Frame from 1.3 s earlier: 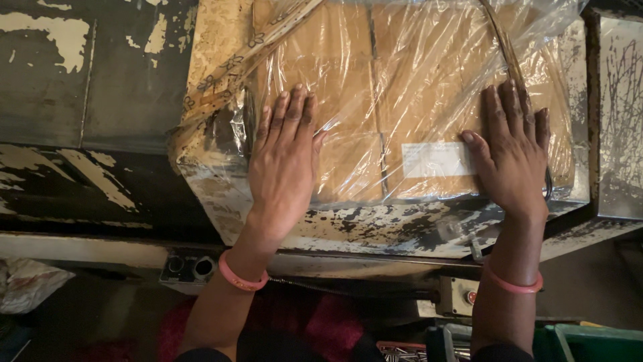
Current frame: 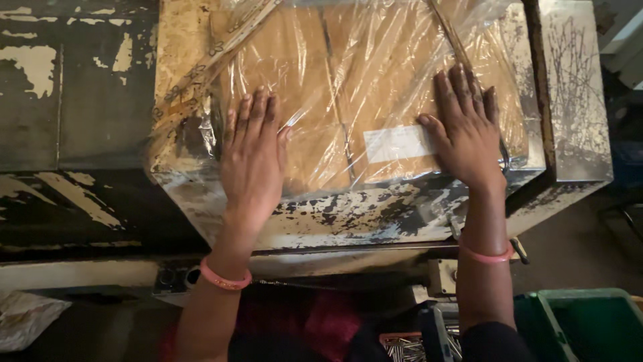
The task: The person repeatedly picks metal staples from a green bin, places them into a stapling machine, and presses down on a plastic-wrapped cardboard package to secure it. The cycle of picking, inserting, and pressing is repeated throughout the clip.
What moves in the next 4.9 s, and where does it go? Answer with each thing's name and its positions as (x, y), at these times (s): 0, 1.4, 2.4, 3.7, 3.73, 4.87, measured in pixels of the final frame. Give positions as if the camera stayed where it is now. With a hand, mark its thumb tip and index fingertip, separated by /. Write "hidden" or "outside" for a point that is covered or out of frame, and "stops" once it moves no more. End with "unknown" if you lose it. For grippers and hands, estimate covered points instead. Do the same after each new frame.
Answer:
sliding machine door with plastic-wrapped cardboard cover: (347, 109) (347, 109) (265, 136) (150, 116) (151, 116) (183, 152)
metal pin: (285, 131) hidden (463, 222) (327, 82) (328, 84) hidden
left hand: (285, 129)/(270, 95) (482, 235)/(491, 216) (394, 215)/(384, 218) (276, 260)/(276, 261) (276, 261)/(275, 262) (207, 266)/(201, 262)
right hand: (425, 115)/(443, 71) (449, 237)/(448, 230) (482, 216)/(471, 212) (336, 77)/(333, 77) (341, 77)/(336, 79) (324, 91)/(321, 90)

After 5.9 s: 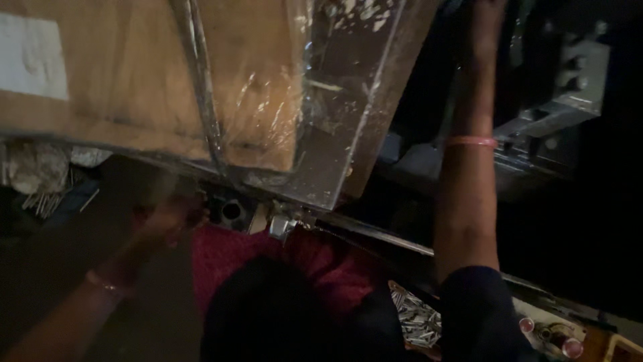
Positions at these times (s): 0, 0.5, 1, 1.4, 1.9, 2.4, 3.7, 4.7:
sliding machine door with plastic-wrapped cardboard cover: (171, 85) (171, 85) (290, 97) (271, 147) (324, 147) (425, 198) (492, 112) (492, 112)
left hand: (202, 211)/(207, 211) (220, 202)/(214, 194) (281, 200)/(269, 168) (253, 186)/(200, 150) (326, 213)/(283, 157) (462, 276)/(452, 212) (331, 72)/(315, 31) (417, 68)/outside

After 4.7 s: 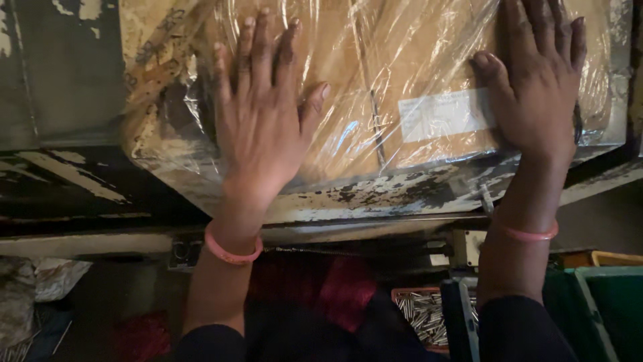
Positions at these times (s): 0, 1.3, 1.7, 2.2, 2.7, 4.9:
left hand: (321, 84)/(285, 25) (316, 87)/(284, 29) (316, 86)/(283, 30) (316, 85)/(283, 29) (314, 84)/(281, 27) (226, 110)/(222, 108)

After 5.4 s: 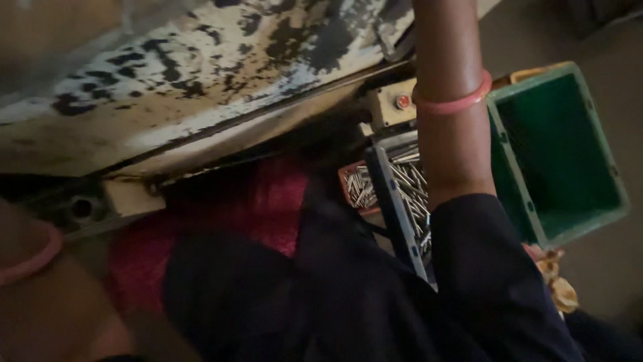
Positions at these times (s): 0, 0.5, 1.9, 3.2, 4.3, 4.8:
sliding machine door with plastic-wrapped cardboard cover: (201, 55) (201, 55) (214, 53) outside outside outside
metal pin: hidden hidden (458, 136) outside outside hidden

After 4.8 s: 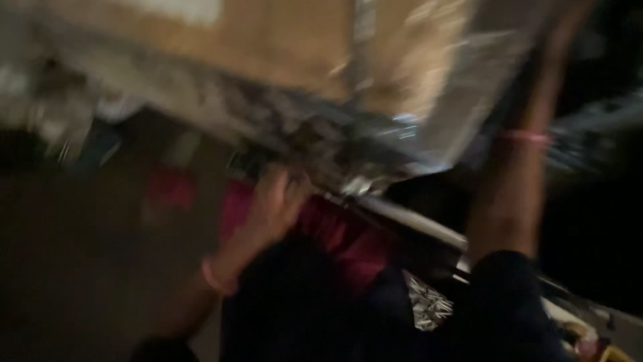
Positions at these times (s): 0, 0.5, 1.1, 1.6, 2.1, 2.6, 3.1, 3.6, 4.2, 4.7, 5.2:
sliding machine door with plastic-wrapped cardboard cover: (291, 65) (291, 65) (291, 65) (291, 65) (354, 120) (376, 165) (481, 210) (474, 194) (549, 113) stops
metal pin: hidden hidden hidden hidden hidden hidden hidden hidden (417, 235) (429, 185) (452, 84)
left hand: (302, 188)/(300, 173) (235, 185)/(229, 185) (234, 187)/(226, 189) (275, 196)/(270, 180) (318, 197)/(277, 161) (340, 199)/(298, 151) (480, 283)/(457, 219) (547, 322)/(580, 275) (419, 254)/(422, 255) (368, 139)/(392, 125) (421, 80)/(479, 32)
right hand: outside/(476, 7) (568, 1)/(546, 9) outside outside (446, 174)/(454, 177) outside (474, 350)/(485, 353) (484, 351)/(497, 350) (503, 306)/(507, 285) outside outside

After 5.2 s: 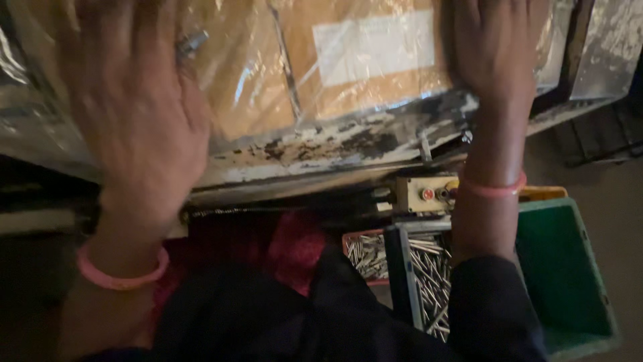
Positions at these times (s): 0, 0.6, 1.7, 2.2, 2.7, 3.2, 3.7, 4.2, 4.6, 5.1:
metal pin: (191, 43) (231, 59) (230, 81) (232, 74) (236, 75) (233, 79) (229, 81) stops
left hand: (161, 54)/outside (203, 49)/outside (208, 88)/(179, 11) (210, 83)/outside (201, 78)/outside (191, 80)/(178, 6) (195, 82)/(175, 6) (194, 87)/(171, 6) (199, 90)/(174, 10) (192, 83)/(173, 7)
right hand: outside outside (488, 31)/outside (486, 13)/outside (478, 14)/outside (478, 15)/outside (472, 16)/outside stops

